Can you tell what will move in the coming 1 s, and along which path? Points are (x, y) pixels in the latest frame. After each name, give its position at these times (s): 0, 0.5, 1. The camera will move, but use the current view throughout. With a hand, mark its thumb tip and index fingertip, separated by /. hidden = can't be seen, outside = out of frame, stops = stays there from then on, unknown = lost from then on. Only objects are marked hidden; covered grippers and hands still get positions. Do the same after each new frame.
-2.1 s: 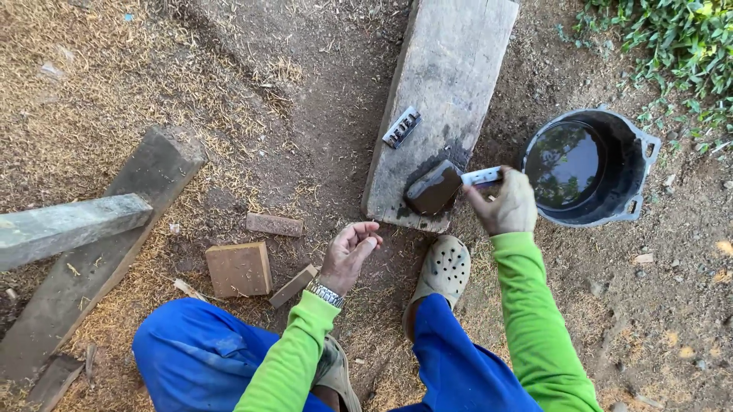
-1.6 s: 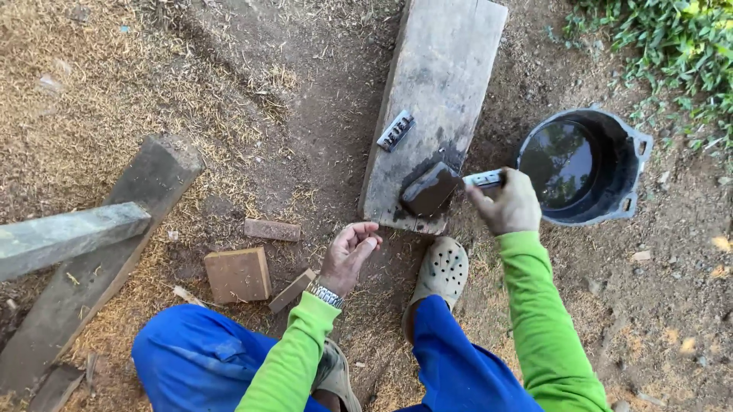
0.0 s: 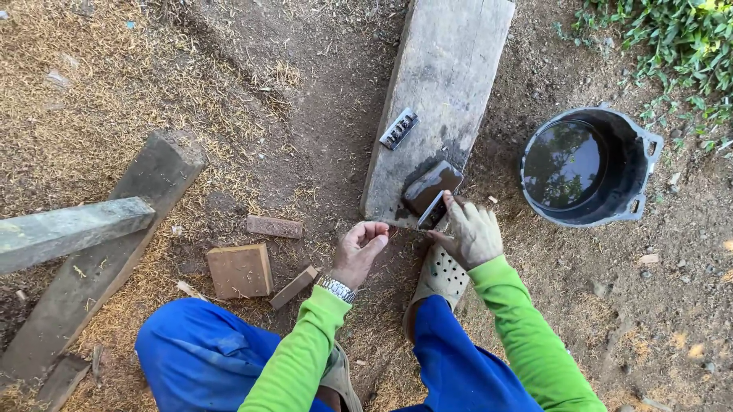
metal planer blade with holder: (433, 209) (435, 217) (453, 192)
right hand: (431, 233)/(451, 187) (434, 238)/(455, 191) (446, 224)/(468, 178)

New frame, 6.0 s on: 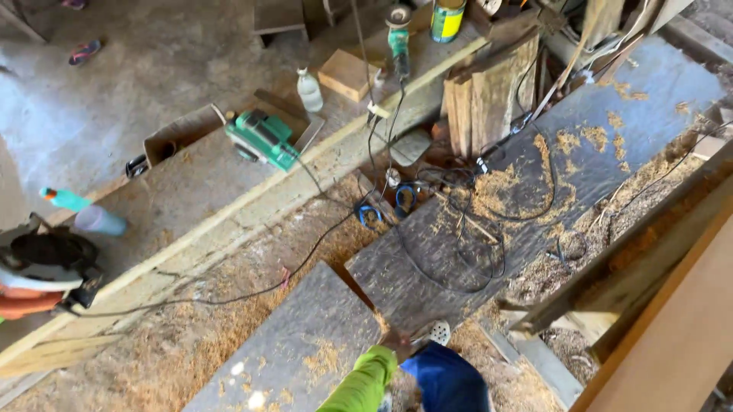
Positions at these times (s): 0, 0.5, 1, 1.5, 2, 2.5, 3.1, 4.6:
metal planer blade with holder: hidden hidden hidden (589, 225) (687, 211) (720, 178) (722, 203) outside
metal planer blade with holder: (419, 340) (404, 257) (397, 231) (423, 167) (497, 164) (545, 140) (575, 138) outside
left hand: (415, 340)/(407, 342) (399, 268)/(393, 272) (390, 244)/(385, 247) (424, 169)/(417, 169) (497, 163)/(487, 163) (540, 139)/(529, 141) (570, 136)/(560, 140) outside

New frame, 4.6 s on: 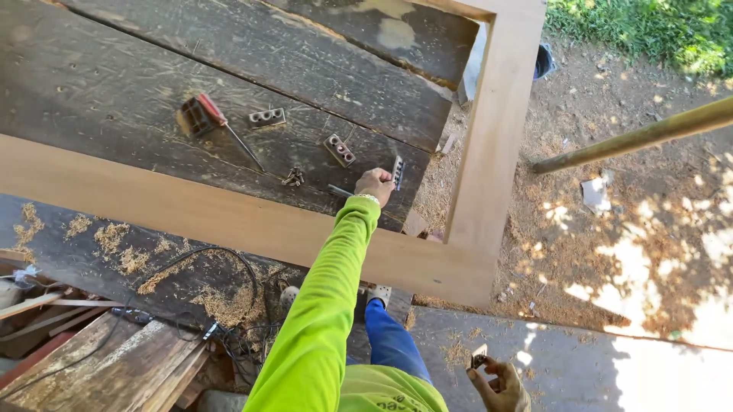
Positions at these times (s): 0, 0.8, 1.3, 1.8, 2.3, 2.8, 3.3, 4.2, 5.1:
metal planer blade with holder: (479, 357) (396, 306) (375, 345) (356, 380) (348, 349) (336, 336) (343, 357) (299, 290) (194, 210)
left hand: (394, 184)/(389, 179) (355, 356)/(350, 342) outside outside outside outside outside outside outside
right hand: (472, 371)/(486, 370) (409, 320)/(406, 303) (370, 377)/(366, 369) (375, 369)/(369, 355) (363, 358)/(354, 333) (345, 347)/(343, 319) (352, 370)/(355, 342) (298, 305)/(316, 282) (186, 221)/(208, 203)

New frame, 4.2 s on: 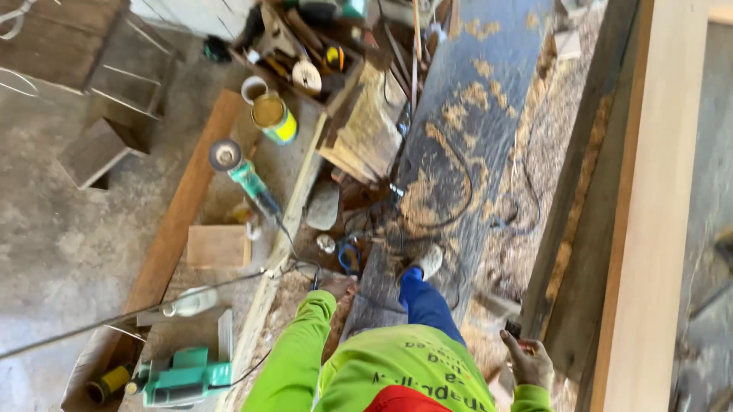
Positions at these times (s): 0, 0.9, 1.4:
metal planer blade with holder: (512, 330) (563, 208) (565, 115)
green electric planer: (332, 8) (332, 8) outside
left hand: (359, 275)/(355, 288) outside outside
right hand: (503, 333)/(517, 343) (554, 204)/(570, 221) (559, 111)/(573, 132)

